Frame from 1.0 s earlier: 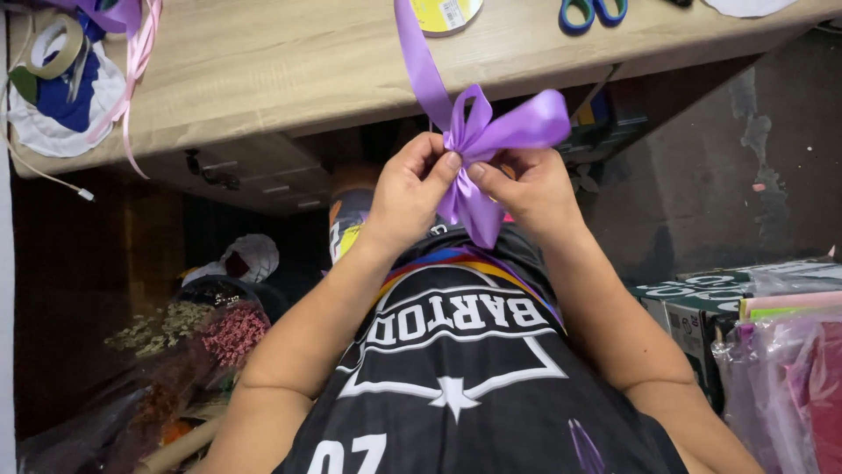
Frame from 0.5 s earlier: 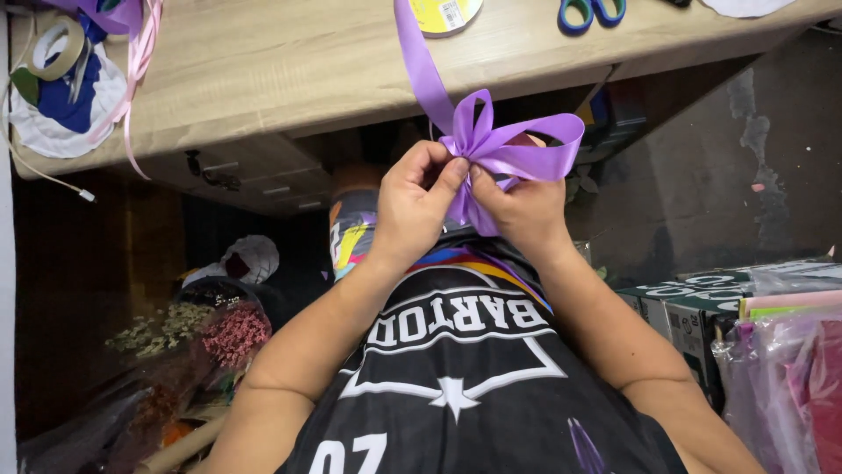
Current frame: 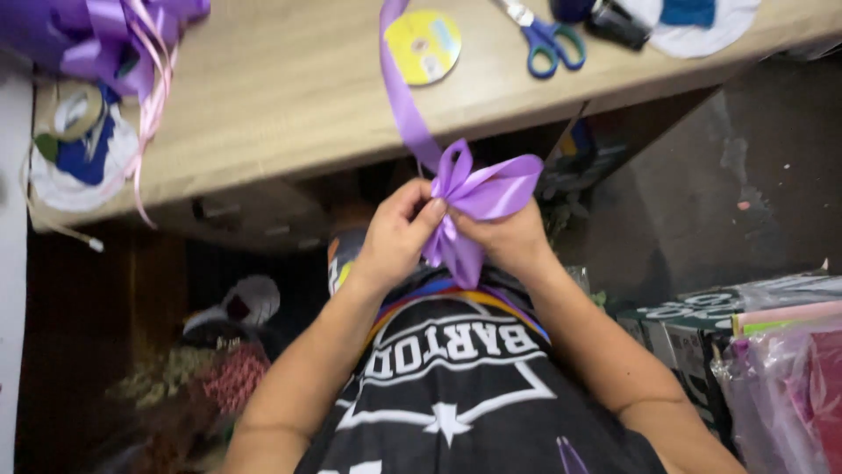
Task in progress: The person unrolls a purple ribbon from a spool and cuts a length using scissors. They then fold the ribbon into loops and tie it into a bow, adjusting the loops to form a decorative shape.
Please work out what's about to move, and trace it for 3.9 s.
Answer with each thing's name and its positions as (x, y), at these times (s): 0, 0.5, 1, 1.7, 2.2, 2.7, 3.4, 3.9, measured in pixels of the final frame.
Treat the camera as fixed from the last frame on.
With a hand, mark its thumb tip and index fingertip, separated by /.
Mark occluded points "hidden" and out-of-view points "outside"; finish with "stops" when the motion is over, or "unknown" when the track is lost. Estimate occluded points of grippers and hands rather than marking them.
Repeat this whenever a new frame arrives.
purple ribbon bow: (463, 204) (459, 192) (462, 186) (462, 173) (437, 167) (447, 173) (454, 183) (446, 181)
left hand: (441, 201)/(446, 203) (439, 197)/(441, 200) (446, 191)/(445, 199) (446, 183)/(442, 186) (414, 176)/(417, 181) (431, 182)/(426, 187) (438, 187)/(431, 191) (427, 186)/(423, 185)
right hand: (448, 221)/(473, 186) (435, 218)/(467, 185) (451, 208)/(485, 183) (456, 196)/(458, 190) (443, 221)/(434, 187) (455, 220)/(443, 197) (461, 219)/(448, 193) (515, 175)/(471, 179)

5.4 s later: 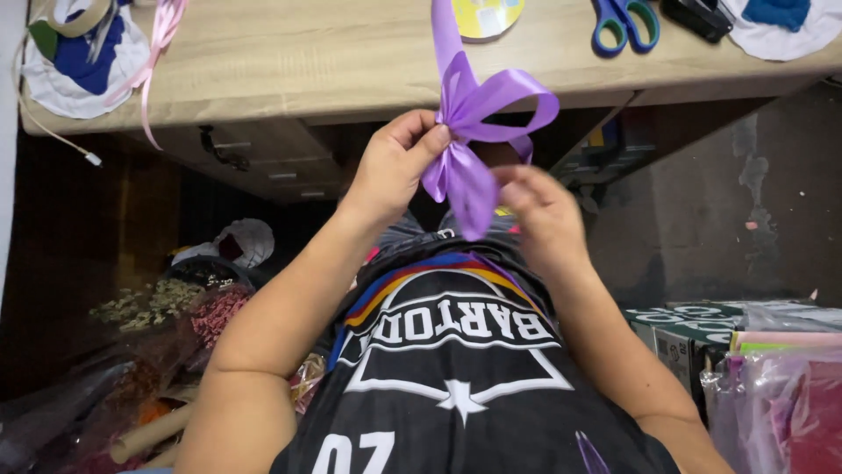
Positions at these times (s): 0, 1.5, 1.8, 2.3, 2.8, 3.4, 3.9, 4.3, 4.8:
purple ribbon bow: (470, 134) (470, 137) (465, 138) (450, 131) (441, 137) (473, 157) (459, 150) (475, 152) (473, 146)
left hand: (450, 127)/(455, 130) (449, 140)/(452, 143) (441, 135)/(444, 138) (428, 125)/(429, 129) (422, 128)/(426, 133) (452, 147)/(459, 149) (433, 140)/(439, 144) (449, 140)/(454, 150) (450, 134)/(451, 142)
right hand: (505, 184)/(492, 169) (447, 205)/(460, 198) (467, 173)/(486, 173) (472, 226)/(482, 219) (567, 205)/(544, 199) (485, 151)/(518, 149) (471, 153)/(485, 150) (487, 156)/(488, 153) (493, 154)/(489, 166)

